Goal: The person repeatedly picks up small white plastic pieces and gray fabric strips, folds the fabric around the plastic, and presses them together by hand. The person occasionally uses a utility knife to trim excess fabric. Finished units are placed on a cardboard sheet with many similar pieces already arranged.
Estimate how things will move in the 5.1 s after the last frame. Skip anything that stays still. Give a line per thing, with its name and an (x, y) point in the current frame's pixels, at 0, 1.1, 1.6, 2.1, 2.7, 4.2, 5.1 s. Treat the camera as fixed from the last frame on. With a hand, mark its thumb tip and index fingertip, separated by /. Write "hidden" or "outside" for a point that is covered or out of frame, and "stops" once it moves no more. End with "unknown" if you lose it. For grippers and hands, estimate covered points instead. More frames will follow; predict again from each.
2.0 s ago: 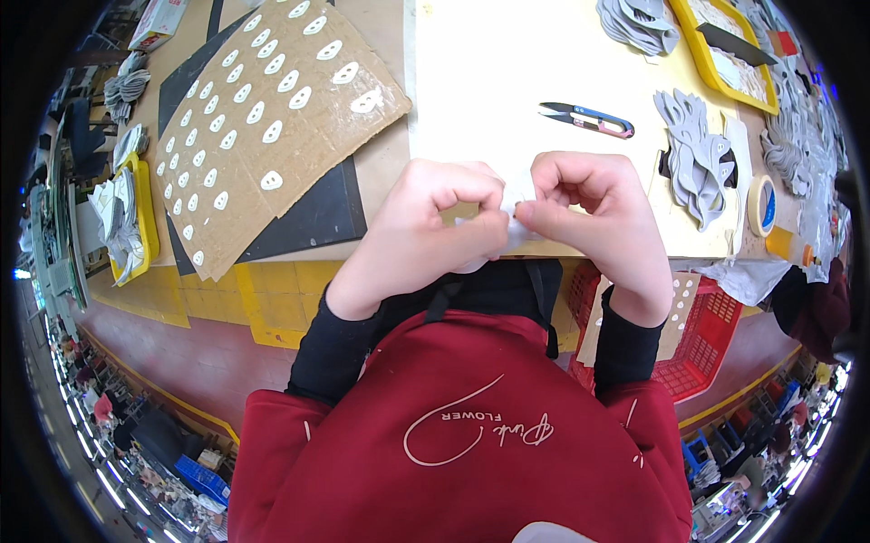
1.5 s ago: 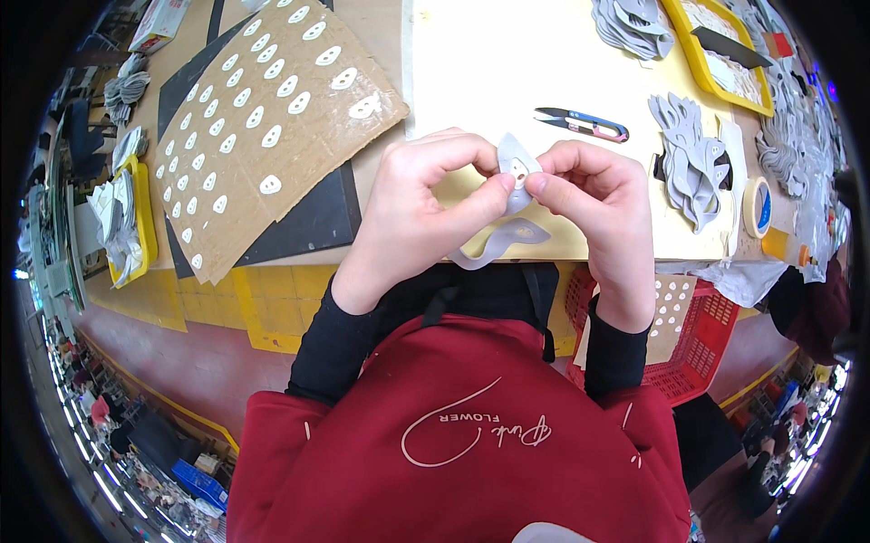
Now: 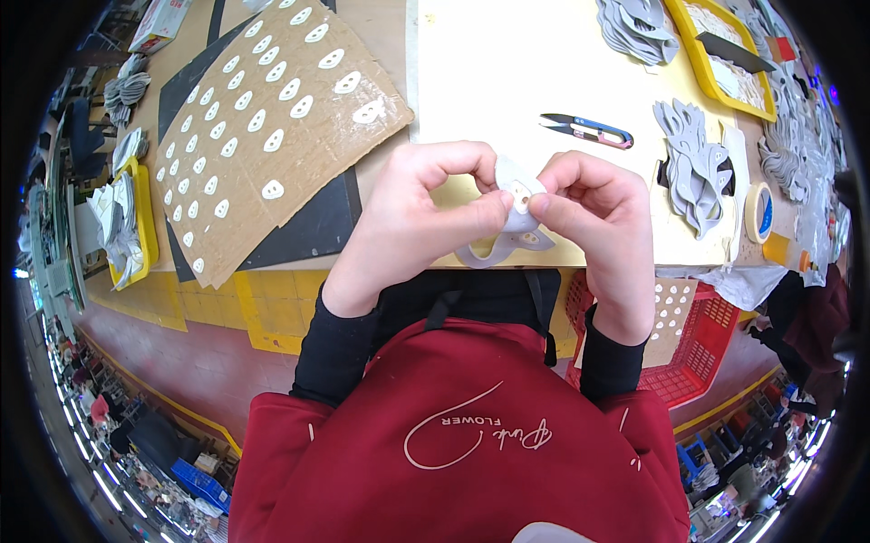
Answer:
gray fabric strip: (492, 252) (495, 239) (473, 215) (466, 211) (501, 239) (500, 234) (496, 241)
small white plastic piece: (522, 197) (512, 177) (522, 175) (513, 169) (505, 174) (506, 207) (521, 204)
left hand: (499, 206)/(500, 208) (505, 192)/(522, 183) (510, 190)/(499, 183) (501, 186)/(489, 186) (498, 192)/(491, 192) (496, 196)/(484, 207) (491, 208)/(503, 205)
right hand: (528, 201)/(530, 201) (516, 193)/(524, 196) (521, 193)/(517, 180) (515, 189)/(507, 173) (523, 185)/(510, 178) (515, 208)/(508, 204) (524, 208)/(524, 204)

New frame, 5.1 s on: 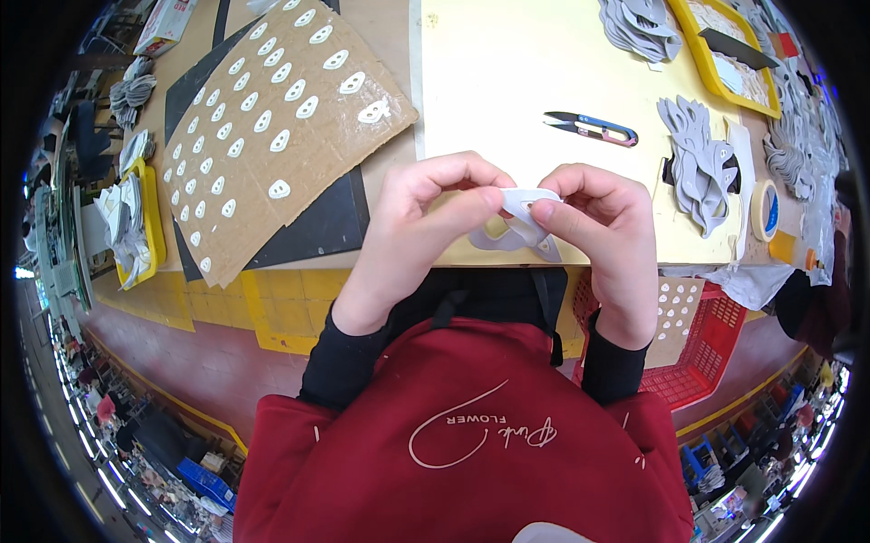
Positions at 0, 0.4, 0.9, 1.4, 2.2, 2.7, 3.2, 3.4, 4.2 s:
gray fabric strip: (500, 239) (508, 236) (519, 228) (520, 228) (506, 233) (517, 235) (508, 233) (510, 232) (520, 167)
small white plastic piece: (525, 202) hidden hidden hidden (518, 189) (520, 215) (511, 210) (513, 209) (518, 93)
left hand: (495, 206)/(507, 204) (499, 212)/(501, 211) (489, 218)/(490, 210) (496, 217)/(491, 208) (501, 189)/(499, 192) (501, 213)/(503, 216) (496, 203)/(496, 209) (503, 195)/(501, 204) (476, 134)/(486, 120)
right hand: (528, 206)/(528, 202) (521, 211)/(522, 208) (526, 211)/(526, 220) (518, 211)/(517, 217) (543, 177)/(525, 170) (523, 207)/(522, 204) (524, 205)/(517, 207) (525, 212)/(517, 214) (521, 187)/(510, 181)

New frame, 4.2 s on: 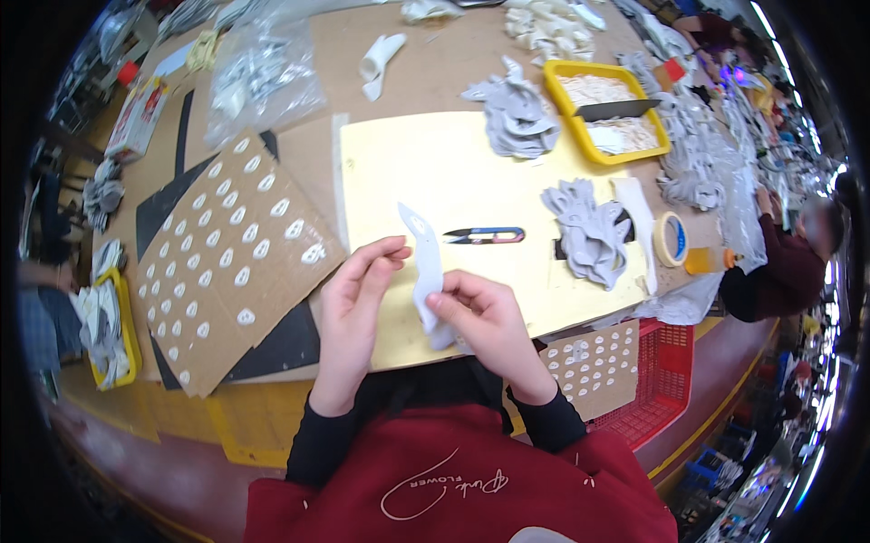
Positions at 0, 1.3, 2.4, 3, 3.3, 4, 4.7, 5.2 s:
gray fabric strip: (428, 282) (587, 236) (470, 306) (466, 311) (482, 308) (480, 310) (507, 331) (507, 352)
small white plastic piece: (419, 224) hidden (458, 271) (453, 275) (452, 275) (446, 279) (441, 290) (453, 315)
small white plastic piece: (203, 330) (203, 330) (203, 330) (203, 330) (203, 330) (210, 338) (293, 323) (422, 296)
left hand: (390, 264)/(398, 249) (405, 318)/(410, 307) (228, 338)/(202, 325) (231, 341)/(212, 329) (223, 339)/(198, 319) (220, 343)/(206, 330) (292, 338)/(274, 318) (413, 300)/(416, 294)
right hand: (431, 298)/(422, 294) (599, 224)/(604, 221) (502, 275)/(499, 253) (501, 280)/(501, 256) (529, 282)/(530, 255) (530, 287)/(531, 259) (587, 343)/(609, 288) (572, 375)/(596, 335)

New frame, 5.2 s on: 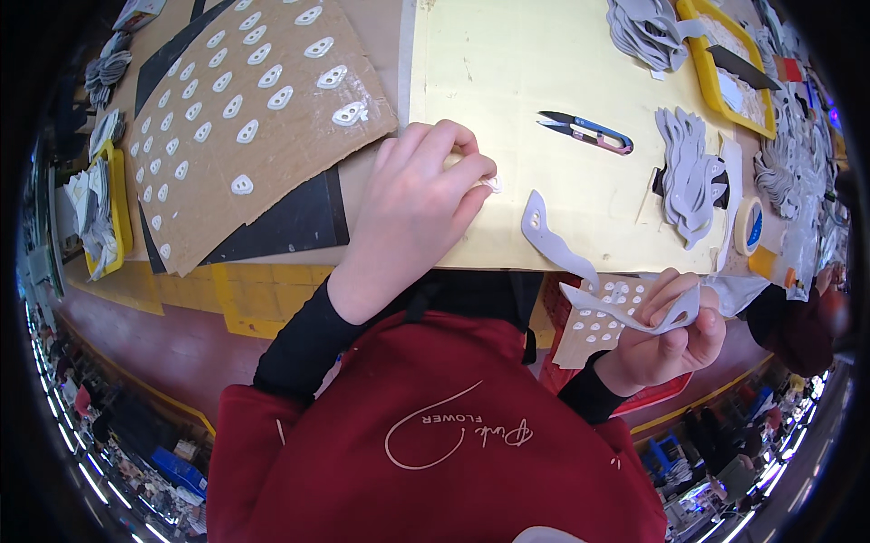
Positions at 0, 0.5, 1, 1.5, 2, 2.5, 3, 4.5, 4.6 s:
gray fabric strip: (591, 291) (594, 288) (567, 235) (506, 259) (515, 257) (519, 225) (514, 221) (502, 258) (502, 258)
left hand: (477, 185)/(484, 180) (484, 181)/(481, 169) (481, 189)/(476, 178) (473, 183)/(476, 174) (479, 190)/(526, 158) (499, 218)/(505, 161) (505, 212)/(495, 156) (475, 206)/(471, 181) (474, 206)/(471, 180)
right hand: (656, 348)/(701, 313) (682, 315)/(716, 274) (592, 229)/(606, 189) (516, 236)/(503, 191) (532, 251)/(524, 201) (521, 238)/(536, 192) (530, 199)/(521, 178) (509, 192)/(519, 193) (508, 193)/(518, 194)

